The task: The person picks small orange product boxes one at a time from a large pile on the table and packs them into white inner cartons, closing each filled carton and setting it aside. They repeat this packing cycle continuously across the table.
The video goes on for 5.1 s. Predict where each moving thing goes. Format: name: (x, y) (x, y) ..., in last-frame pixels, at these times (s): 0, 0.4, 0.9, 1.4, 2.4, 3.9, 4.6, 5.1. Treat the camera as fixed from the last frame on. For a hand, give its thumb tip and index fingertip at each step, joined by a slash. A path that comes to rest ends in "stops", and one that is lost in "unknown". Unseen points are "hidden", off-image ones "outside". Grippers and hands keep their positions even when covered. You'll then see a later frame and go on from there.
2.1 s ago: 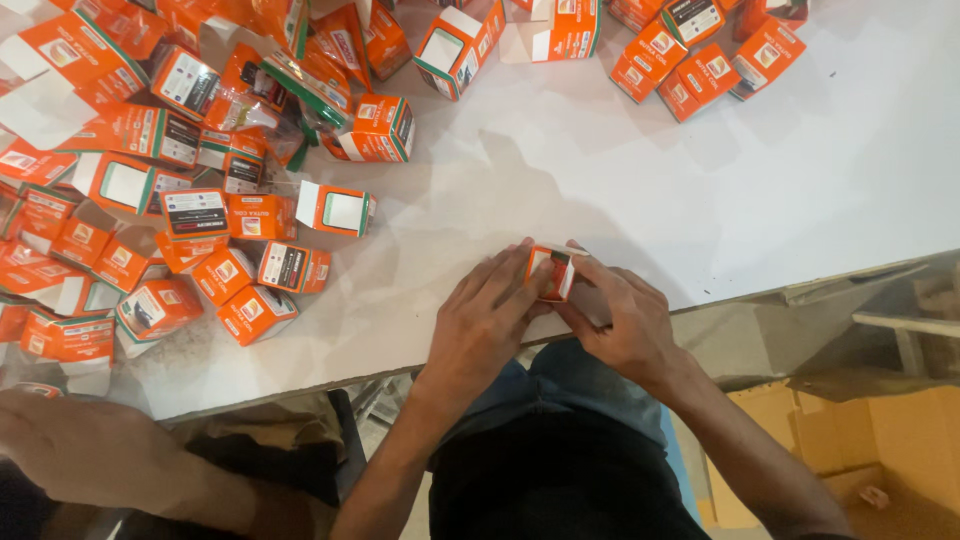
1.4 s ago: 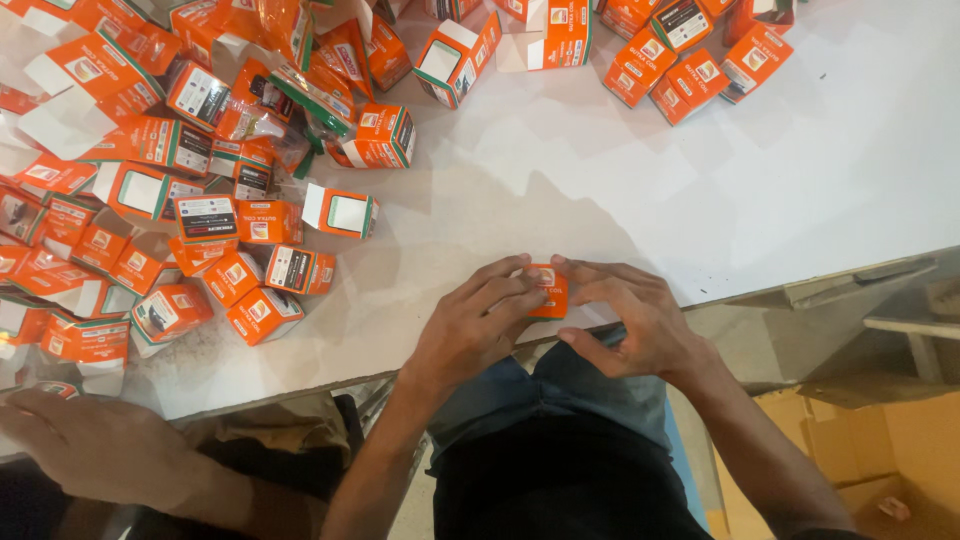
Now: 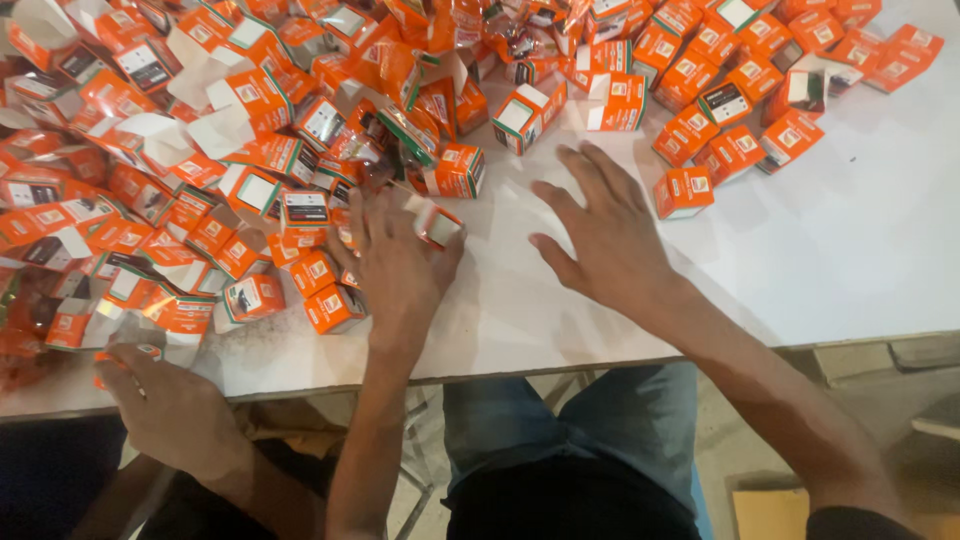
small orange product box: (437, 226) (480, 293) (546, 292) (571, 307) (572, 308) (563, 309) (560, 309) (562, 300)
orange and green plastic parts pouch: (405, 135) (402, 124) (745, 249) (767, 314) (580, 311) (564, 311) (561, 308) hidden
left hand: (457, 236)/(410, 210) (511, 309)/(488, 278) (561, 314)/(550, 282) (573, 333)/(571, 285) (583, 337)/(559, 260) (560, 337)/(525, 290) (560, 341)/(559, 297) (568, 332)/(560, 291)
right hand: (541, 240)/(544, 189) (420, 129)/(397, 86) (766, 240)/(734, 202) (797, 306)/(748, 277) (583, 329)/(589, 282) (567, 355)/(579, 296) (580, 340)/(579, 296) (578, 334)/(571, 302)

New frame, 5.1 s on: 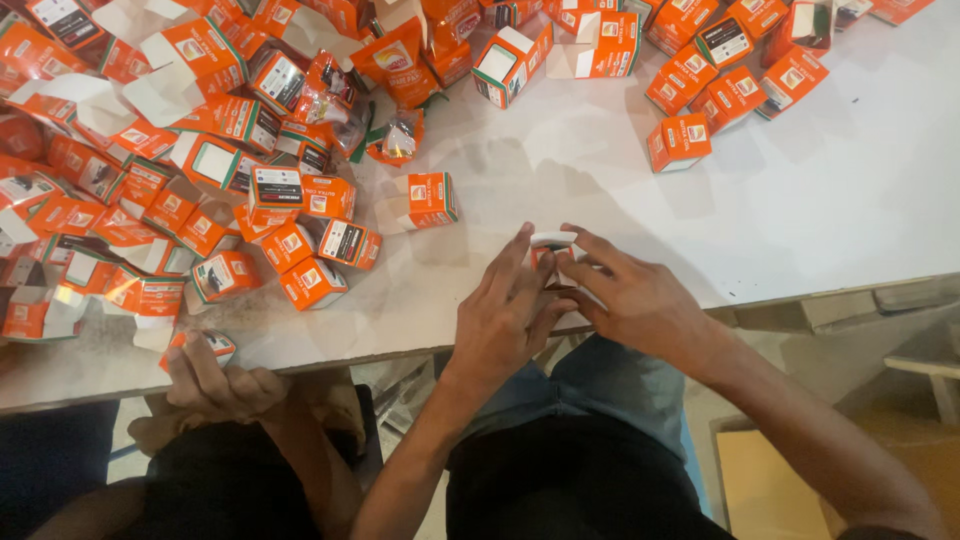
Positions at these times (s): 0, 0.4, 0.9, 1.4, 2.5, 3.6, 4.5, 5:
small orange product box: (552, 262) (558, 269) (558, 279) (555, 274) (634, 144) stops
small orange product box: (429, 199) (429, 199) (429, 199) (429, 199) (447, 233) (595, 289) (589, 287) (598, 301)
orange and green plastic parts pouch: (394, 137) (394, 137) (394, 137) (394, 137) (387, 135) (685, 287) (623, 292) (602, 305)
left hand: (559, 295)/(550, 254) (550, 285)/(540, 262) (548, 299)/(552, 280) (544, 302)/(543, 287) (468, 252)/(439, 241) (603, 319)/(596, 252) (615, 330)/(583, 229) (614, 339)/(605, 240)
right hand: (569, 296)/(561, 264) (574, 294)/(566, 263) (567, 300)/(558, 259) (573, 291)/(558, 270) (424, 149)/(383, 121) (726, 259)/(659, 304) (619, 307)/(660, 279) (638, 330)/(603, 290)

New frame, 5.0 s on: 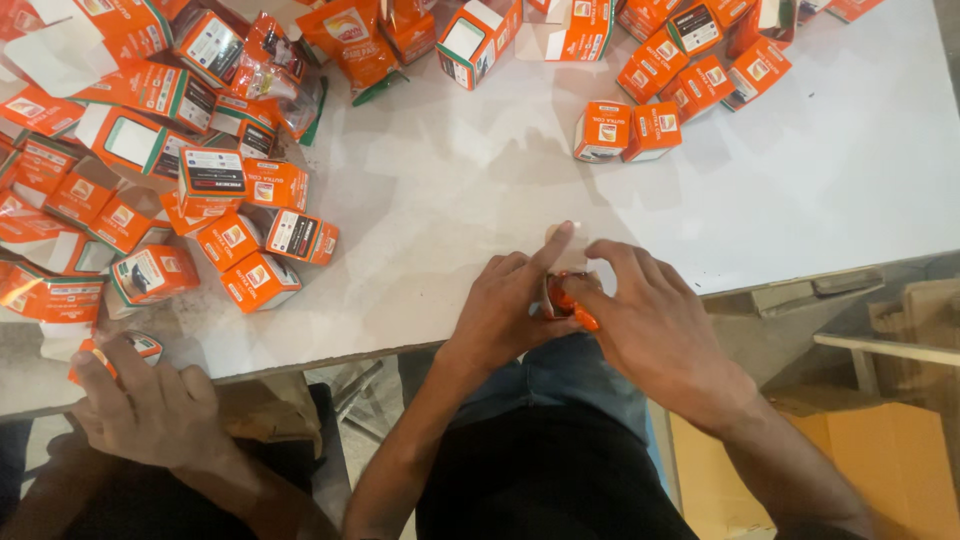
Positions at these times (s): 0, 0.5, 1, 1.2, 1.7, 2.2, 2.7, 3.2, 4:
left hand: (581, 329)/(573, 230) (574, 326)/(575, 247) (570, 319)/(569, 248) (565, 325)/(571, 252) (565, 319)/(538, 271) (551, 305)/(529, 276) (560, 323)/(542, 275) (577, 311)/(544, 269) (573, 309)/(561, 261)
right hand: (605, 321)/(571, 282) (590, 316)/(563, 287) (559, 296)/(570, 281) (557, 335)/(565, 297) (540, 361)/(552, 288) (551, 328)/(594, 283) (603, 313)/(579, 277) (614, 301)/(578, 267) (616, 292)/(595, 280)

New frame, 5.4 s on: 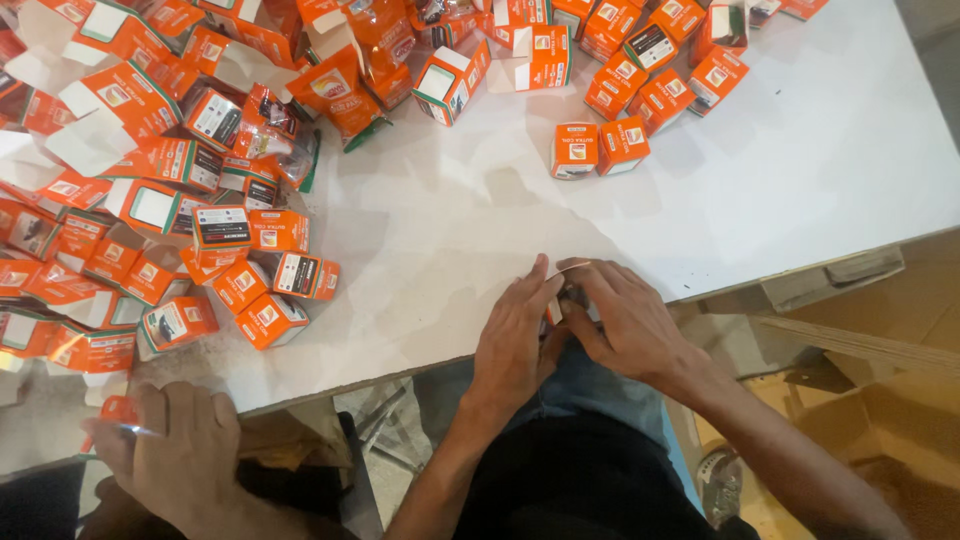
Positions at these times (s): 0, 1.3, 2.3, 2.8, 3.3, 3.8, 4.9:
small orange product box: (561, 297) (540, 292) (549, 232) (545, 88) stops
small orange product box: (450, 79) (450, 79) (450, 79) (450, 79) (455, 63) (436, 176) (489, 274)
orange and green plastic parts pouch: (338, 94) (338, 94) (338, 94) (369, 108) (578, 273) (594, 230) (605, 273)
left hand: (563, 320)/(552, 273) (534, 321)/(537, 295) (499, 274)/(513, 236) (381, 138)/(372, 122) (460, 91)/(430, 22) (460, 174)/(442, 169) (512, 288)/(479, 234)
right hand: (566, 310)/(565, 272) (554, 316)/(542, 281) (556, 262)/(555, 248) (486, 181)/(481, 119) (555, 236)/(553, 255) (585, 230)/(593, 236) (647, 205)/(611, 265)

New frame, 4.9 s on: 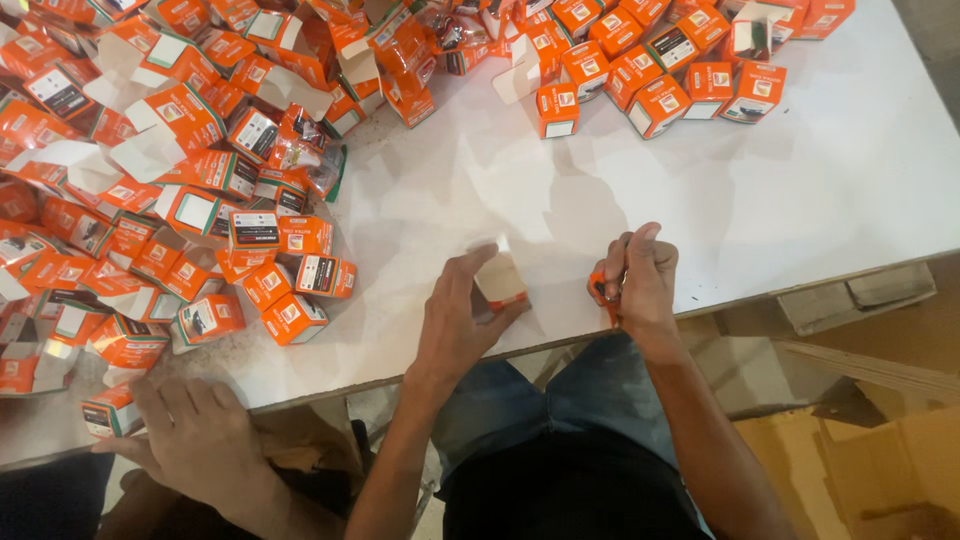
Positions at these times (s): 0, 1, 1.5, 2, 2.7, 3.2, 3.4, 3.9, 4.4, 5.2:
small orange product box: (499, 283) (527, 291) (529, 289) (537, 297) (527, 286) (529, 288) (535, 287) (522, 293) (520, 292) (580, 135)
orange and green plastic parts pouch: (612, 285) (536, 287) (525, 287) (530, 301) hidden hidden hidden hidden hidden hidden
left hand: (522, 300)/(492, 247) (557, 322)/(532, 248) (561, 320)/(529, 247) (552, 328)/(536, 262) (529, 315)/(522, 270) (529, 320)/(526, 274) (523, 314)/(526, 300) (523, 324)/(521, 296) (530, 333)/(515, 314) (434, 117)/(397, 98)
right hand: (655, 221)/(620, 280) (552, 302)/(549, 259) (566, 310)/(544, 270) (557, 309)/(553, 307) (537, 320)/(535, 282) (555, 321)/(534, 279) (548, 308)/(532, 284) (541, 304)/(527, 278) (546, 321)/(529, 304) (451, 132)/(430, 58)

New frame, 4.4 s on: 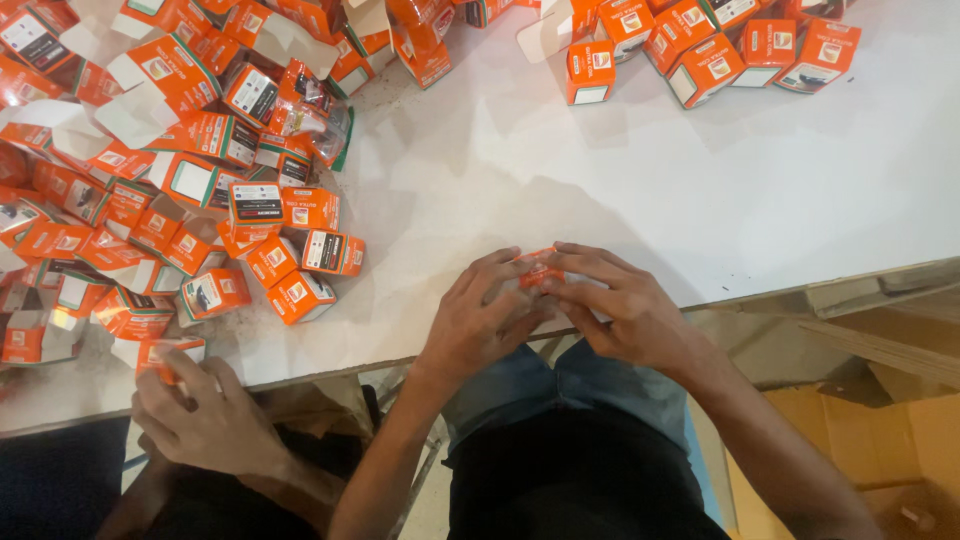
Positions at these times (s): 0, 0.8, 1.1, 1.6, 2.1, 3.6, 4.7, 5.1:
small orange product box: (540, 273) (616, 99) stops
small orange product box: (427, 58) (423, 61) (431, 123) (442, 145) stops
small orange product box: hidden outside outside outside (496, 280) (531, 271) (526, 270) (518, 272)
orange and green plastic parts pouch: hidden hidden (417, 44) (421, 47) (500, 52) (536, 275) (523, 280) (522, 273)
left hand: (547, 314)/(533, 294) (451, 71)/(410, 48) (455, 162)/(422, 127) outside/(342, 13) (542, 289)/(521, 263) (541, 303)/(520, 233) (544, 291)/(520, 232) (535, 303)/(503, 232)
right hand: (565, 302)/(548, 285) (469, 90)/(448, 3) (437, 86)/(407, 59) (435, 71)/(365, 29) (523, 78)/(508, 55) (546, 267)/(544, 247) (553, 288)/(533, 269) (532, 280)/(532, 267)

